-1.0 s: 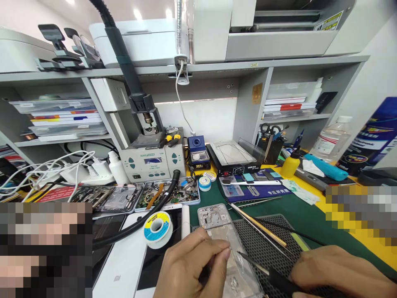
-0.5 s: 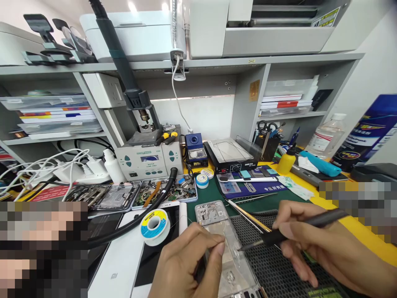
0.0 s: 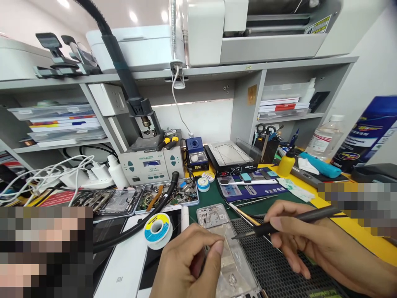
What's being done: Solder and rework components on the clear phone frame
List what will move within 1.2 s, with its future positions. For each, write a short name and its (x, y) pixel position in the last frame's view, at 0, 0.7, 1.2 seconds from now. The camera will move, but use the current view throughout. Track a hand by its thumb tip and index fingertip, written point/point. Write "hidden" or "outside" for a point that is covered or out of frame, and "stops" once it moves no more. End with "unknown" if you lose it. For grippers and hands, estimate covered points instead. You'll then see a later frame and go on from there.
black soldering iron: (290, 221) (292, 221) (302, 221)
right hand: (269, 215)/(272, 229) (265, 223)/(270, 231) (276, 214)/(274, 227)

